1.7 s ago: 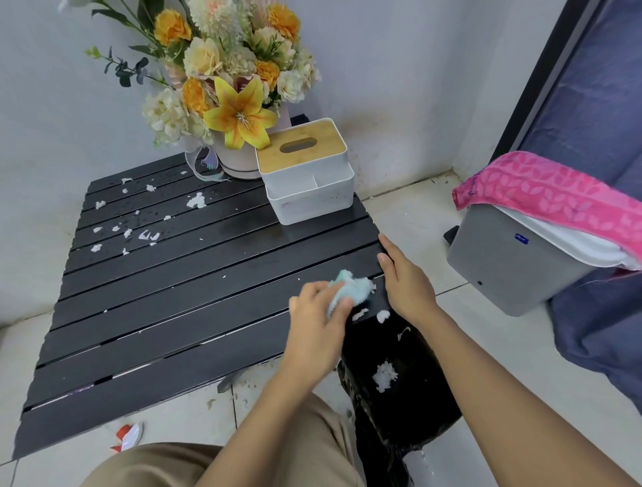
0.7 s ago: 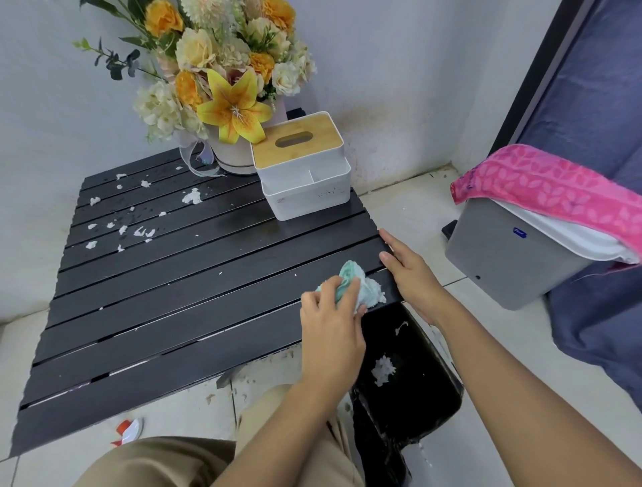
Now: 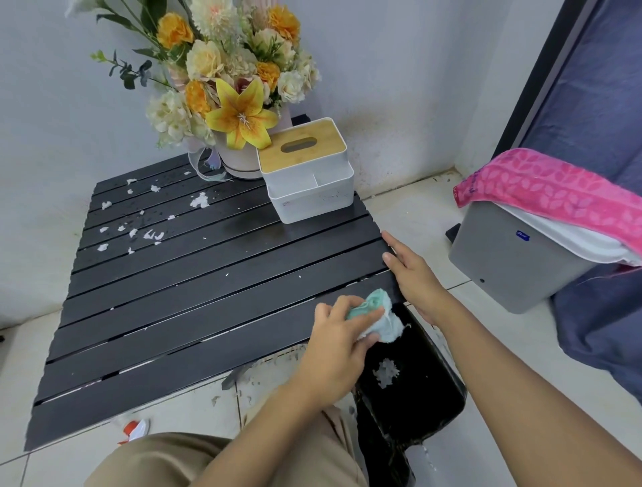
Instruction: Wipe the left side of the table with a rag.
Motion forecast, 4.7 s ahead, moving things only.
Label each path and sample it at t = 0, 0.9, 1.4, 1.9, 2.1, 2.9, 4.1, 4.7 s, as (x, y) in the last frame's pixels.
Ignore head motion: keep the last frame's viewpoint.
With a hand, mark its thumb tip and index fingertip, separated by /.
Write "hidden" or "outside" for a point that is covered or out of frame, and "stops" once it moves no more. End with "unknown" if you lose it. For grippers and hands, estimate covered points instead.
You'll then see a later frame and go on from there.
light blue rag: (379, 315) (92, 262) (131, 249) (158, 241) (101, 229) (122, 226) (136, 208) (113, 174)
white paper scraps: (150, 216) (150, 216) (150, 216) (167, 223) stops
left hand: (373, 327)/(383, 304) (77, 242)/(86, 239) (132, 232)/(145, 226) (154, 237)/(166, 229) (104, 228)/(103, 227) (121, 232)/(119, 229) (132, 201)/(135, 196) (109, 177)/(109, 174)
right hand: (384, 254)/(381, 232) (213, 211)/(211, 201) (214, 208)/(218, 195) (215, 208)/(219, 197) (214, 208)/(218, 197) (214, 208)/(217, 196) (214, 206)/(219, 197) (207, 205)/(219, 199)

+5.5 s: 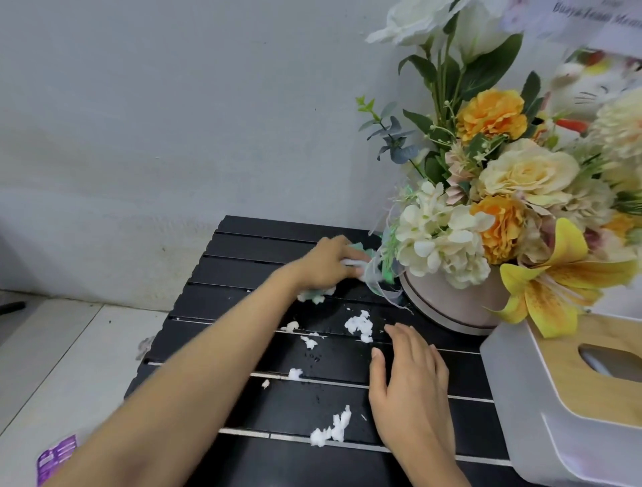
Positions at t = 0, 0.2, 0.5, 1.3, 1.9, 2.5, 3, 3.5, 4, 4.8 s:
light blue rag: (339, 269) (307, 220) (353, 300) (254, 247) (219, 278) (324, 285) (300, 410) outside outside outside
white paper scraps: (329, 362) (329, 362) (329, 369) (328, 369) (328, 369) (328, 369) (328, 369) outside outside hidden
left hand: (359, 267)/(369, 261) (313, 220)/(316, 209) (353, 304)/(365, 290) (263, 241)/(262, 231) (219, 282)/(214, 267) (326, 291)/(324, 275) (325, 388)/(347, 382) outside/(381, 468) outside/(230, 483) outside
right hand: (382, 352)/(386, 334) (383, 351)/(387, 331) (389, 350)/(390, 328) (392, 354)/(389, 331) (392, 356)/(390, 329) (423, 413)/(417, 376) (435, 427)/(418, 386) outside/(447, 461) outside outside

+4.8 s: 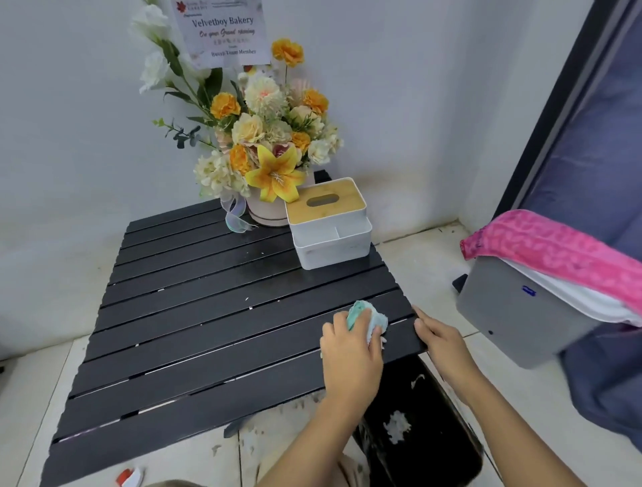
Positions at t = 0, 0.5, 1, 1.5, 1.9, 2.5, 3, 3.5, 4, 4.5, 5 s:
light blue rag: (367, 319) (426, 360) (452, 416) (412, 368) (352, 326) (368, 310) (390, 327) (270, 334) (263, 318) (193, 325) (161, 335)
left hand: (375, 327)/(368, 311) (432, 379)/(435, 345) (442, 388)/(452, 387) (395, 325)/(401, 325) (354, 306)/(333, 288) (378, 330)/(375, 311) (392, 341)/(392, 312) (279, 349)/(273, 336) (264, 329)/(263, 320) (189, 329)/(186, 325) (153, 343)/(149, 326)
right hand: (412, 320)/(404, 308) (472, 340)/(453, 322) (460, 399)/(437, 364) (412, 317)/(413, 321) (399, 303)/(397, 289) (401, 302)/(393, 283) (396, 303)/(392, 280) (328, 311)/(315, 288) (302, 302)/(290, 277) (294, 303)/(289, 284) (294, 303)/(289, 286)

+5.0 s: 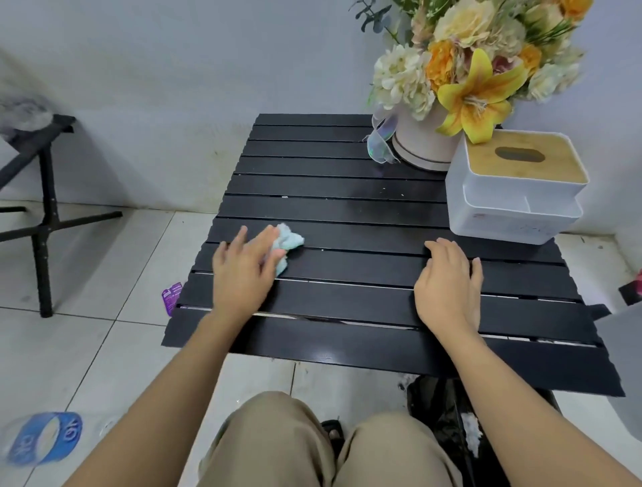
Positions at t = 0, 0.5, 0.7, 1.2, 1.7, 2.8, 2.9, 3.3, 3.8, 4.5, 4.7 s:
light blue rag: (284, 244) (324, 226) (244, 204) (256, 176) (253, 186) (294, 187) (292, 183) (279, 187) (266, 184) (292, 181) (262, 179)
left hand: (276, 249)/(274, 230) (324, 232)/(323, 215) (244, 209)/(234, 199) (253, 181)/(244, 170) (254, 191)/(243, 187) (288, 191)/(291, 177) (287, 187)/(294, 175) (282, 196)/(297, 187) (283, 187)/(271, 186) (314, 190)/(306, 168) (274, 186)/(267, 165)
right hand: (436, 267)/(431, 245) (430, 268)/(422, 249) (389, 234)/(384, 216) (377, 190)/(370, 176) (405, 213)/(410, 195) (384, 197)/(391, 183) (360, 187)/(367, 173) (344, 171)/(349, 161) stops

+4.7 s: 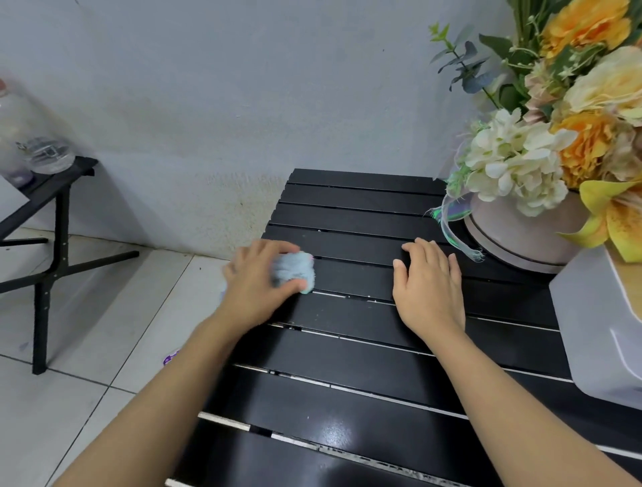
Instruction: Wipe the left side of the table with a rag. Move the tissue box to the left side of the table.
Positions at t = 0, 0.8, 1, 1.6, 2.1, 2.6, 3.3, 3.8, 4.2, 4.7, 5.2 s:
light blue rag: (291, 272) (323, 222) (372, 250) (303, 189) (368, 178) (342, 250) (380, 402) (335, 401) stops
white tissue box with wooden lid: (606, 326) (606, 326) (606, 326) (606, 326) (606, 326) (606, 326) (606, 326) (606, 326) outside (530, 318) (388, 200)
left hand: (306, 280)/(299, 249) (335, 219)/(322, 206) (370, 256)/(372, 232) (298, 198)/(288, 192) (362, 184)/(365, 167) (334, 252)/(351, 241) (373, 400)/(375, 346) (589, 339)/(559, 322) outside/(636, 336) (506, 320)/(499, 388) (344, 186)/(351, 218)
right hand: (401, 261)/(407, 247) (413, 260)/(414, 236) (420, 262)/(420, 236) (415, 260)/(417, 242) (413, 259)/(418, 245) (413, 262)/(418, 244) (413, 372)/(417, 333) outside outside outside (402, 216)/(432, 189)

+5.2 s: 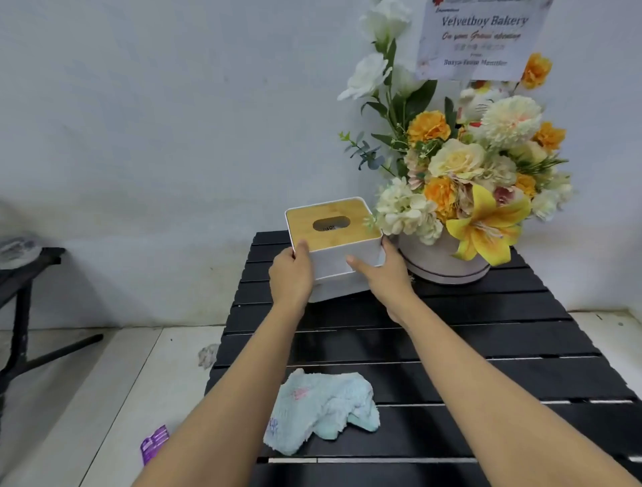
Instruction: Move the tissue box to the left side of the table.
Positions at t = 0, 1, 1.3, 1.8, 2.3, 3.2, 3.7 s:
light blue rag: (321, 407) (355, 347) (496, 385) (549, 451) outside outside hidden
left hand: (299, 242)/(308, 265) (373, 335)/(347, 316) (494, 395)/(488, 365) outside/(553, 425) outside/(624, 407) outside outside/(602, 441)
right hand: (345, 257)/(363, 235) (558, 393)/(580, 367) (565, 391)/(577, 361) outside outside outside outside/(610, 443)

